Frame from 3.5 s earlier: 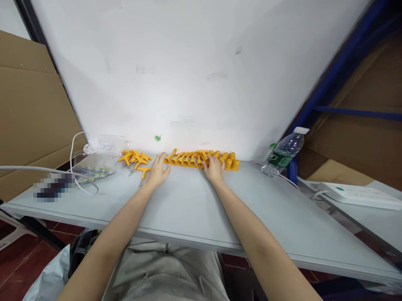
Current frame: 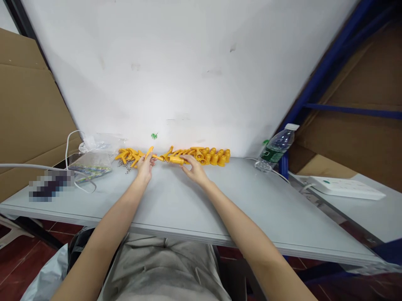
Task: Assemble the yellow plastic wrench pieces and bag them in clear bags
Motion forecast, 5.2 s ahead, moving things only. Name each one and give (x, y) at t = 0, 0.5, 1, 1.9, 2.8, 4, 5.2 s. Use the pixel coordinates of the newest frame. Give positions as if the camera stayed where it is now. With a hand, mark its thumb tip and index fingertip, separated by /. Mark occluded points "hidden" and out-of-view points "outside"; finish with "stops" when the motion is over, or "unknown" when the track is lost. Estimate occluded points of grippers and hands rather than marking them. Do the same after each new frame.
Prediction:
yellow T-handle screw piece: (154, 156) (155, 155) (158, 157) (163, 160) (165, 162) (166, 163) (171, 152)
yellow plastic sleeve: (177, 160) (182, 158) (178, 162) (179, 161) (180, 161) (180, 162) (183, 153)
right hand: (181, 165)/(178, 158) (184, 163)/(183, 156) (182, 161)/(180, 155) (184, 160)/(184, 163) (185, 162)/(183, 157) (184, 160)/(183, 161) (182, 155)/(186, 153)

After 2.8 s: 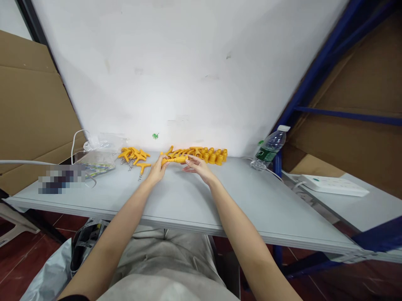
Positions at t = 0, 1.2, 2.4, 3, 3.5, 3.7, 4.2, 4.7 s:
yellow T-handle screw piece: (166, 160) (167, 160) (172, 150) hidden hidden hidden hidden hidden
yellow plastic sleeve: (180, 159) (180, 160) (183, 152) (193, 152) stops
yellow T-handle screw piece: (143, 167) (143, 167) (143, 167) (143, 167) (143, 167) (143, 167) (142, 165) (153, 160)
yellow plastic sleeve: hidden hidden (219, 159) (219, 159) (219, 159) (219, 159) (224, 157) (218, 149)
left hand: (171, 163)/(168, 159) (168, 162)/(168, 160) (162, 157)/(157, 149) (163, 158)/(160, 151) (164, 159)/(161, 152) (164, 159)/(162, 153) (157, 163)/(158, 158) (154, 162)/(151, 156)
right hand: (184, 160)/(183, 155) (184, 158)/(183, 159) (182, 154)/(185, 152) (188, 162)/(189, 149) (216, 161)/(217, 155) (213, 164)/(213, 162) (221, 160)/(222, 157) (215, 152)/(217, 148)

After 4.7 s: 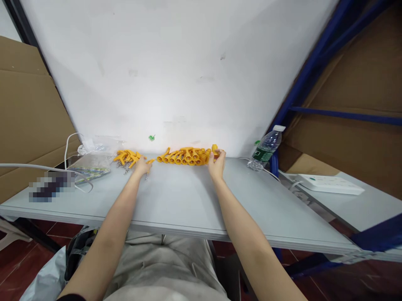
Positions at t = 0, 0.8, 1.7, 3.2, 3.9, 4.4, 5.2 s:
yellow T-handle screw piece: (148, 162) (155, 159) (157, 160) (163, 162) stops
yellow plastic sleeve: (215, 150) (178, 161) stops
left hand: (151, 165)/(147, 158) (151, 156)/(154, 154) (153, 155)/(154, 156) (164, 166)/(164, 159) stops
right hand: (212, 154)/(214, 149) (178, 165)/(178, 158) (178, 166)/(177, 159) (183, 155)/(186, 167) (182, 156)/(183, 165) (181, 156)/(185, 164) (181, 158)/(182, 161)

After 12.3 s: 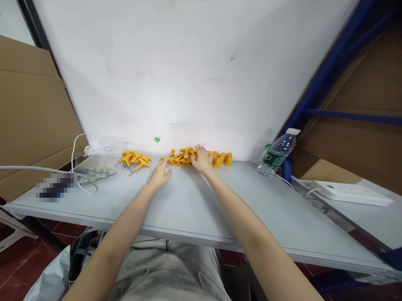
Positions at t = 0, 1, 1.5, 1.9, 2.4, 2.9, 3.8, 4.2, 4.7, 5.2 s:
yellow T-handle screw piece: (143, 164) (143, 164) (143, 164) (147, 158) (152, 158) (158, 161) (166, 163) stops
yellow plastic sleeve: (217, 163) (217, 163) (222, 159) (213, 154) (203, 157) (187, 163) (183, 166) stops
left hand: (170, 170)/(171, 158) (162, 168)/(164, 167) (144, 169)/(145, 163) (147, 162)/(146, 154) (154, 158)/(150, 150) (155, 158)/(154, 155) (163, 161)/(164, 156) (166, 167)/(168, 157) stops
right hand: (194, 156)/(195, 147) (212, 168)/(213, 165) (219, 161)/(217, 160) (210, 157)/(211, 151) (201, 160)/(202, 152) (188, 167)/(186, 161) (184, 168)/(181, 163) (184, 167)/(181, 161) (184, 166)/(183, 157) (187, 163)/(189, 164)

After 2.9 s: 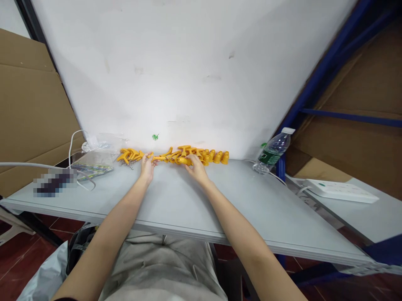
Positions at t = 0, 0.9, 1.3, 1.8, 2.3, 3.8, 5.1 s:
yellow T-handle screw piece: (155, 158) (163, 160) stops
left hand: (152, 155)/(152, 152) (161, 158)/(162, 153) (163, 164)/(165, 154) (163, 162)/(166, 154) (163, 162)/(166, 155) (167, 162)/(166, 158) (168, 162)/(167, 158)
right hand: (185, 164)/(183, 158) (181, 165)/(178, 160) (181, 164)/(178, 158) (181, 163)/(181, 154) (184, 160)/(186, 161) (182, 161)/(182, 155) (184, 153)/(185, 164)

